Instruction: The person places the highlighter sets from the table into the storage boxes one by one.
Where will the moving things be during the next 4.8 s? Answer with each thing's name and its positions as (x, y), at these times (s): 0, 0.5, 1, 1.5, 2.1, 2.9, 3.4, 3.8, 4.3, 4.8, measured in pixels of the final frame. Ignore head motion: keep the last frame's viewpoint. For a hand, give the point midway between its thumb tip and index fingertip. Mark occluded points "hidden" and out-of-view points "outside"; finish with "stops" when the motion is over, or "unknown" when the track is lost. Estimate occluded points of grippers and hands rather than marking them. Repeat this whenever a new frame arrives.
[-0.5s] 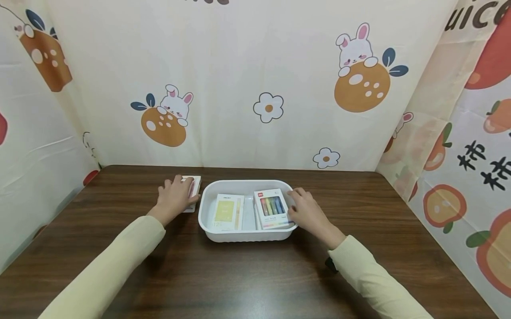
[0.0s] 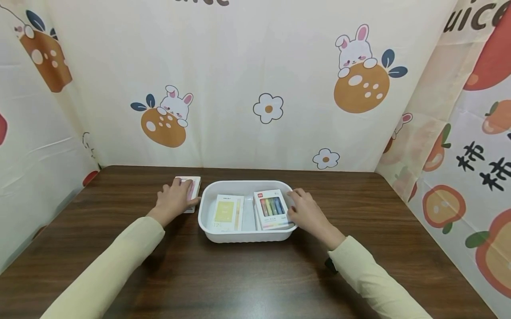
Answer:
white and purple highlighter box: (187, 192) (186, 192) (187, 193) (186, 193) (182, 186) (188, 180) (197, 178) (206, 181) (222, 187) (229, 193)
left hand: (193, 191) (193, 192) (193, 192) (193, 191) (191, 184) (198, 179) (208, 179) (219, 184) (233, 191) (240, 198)

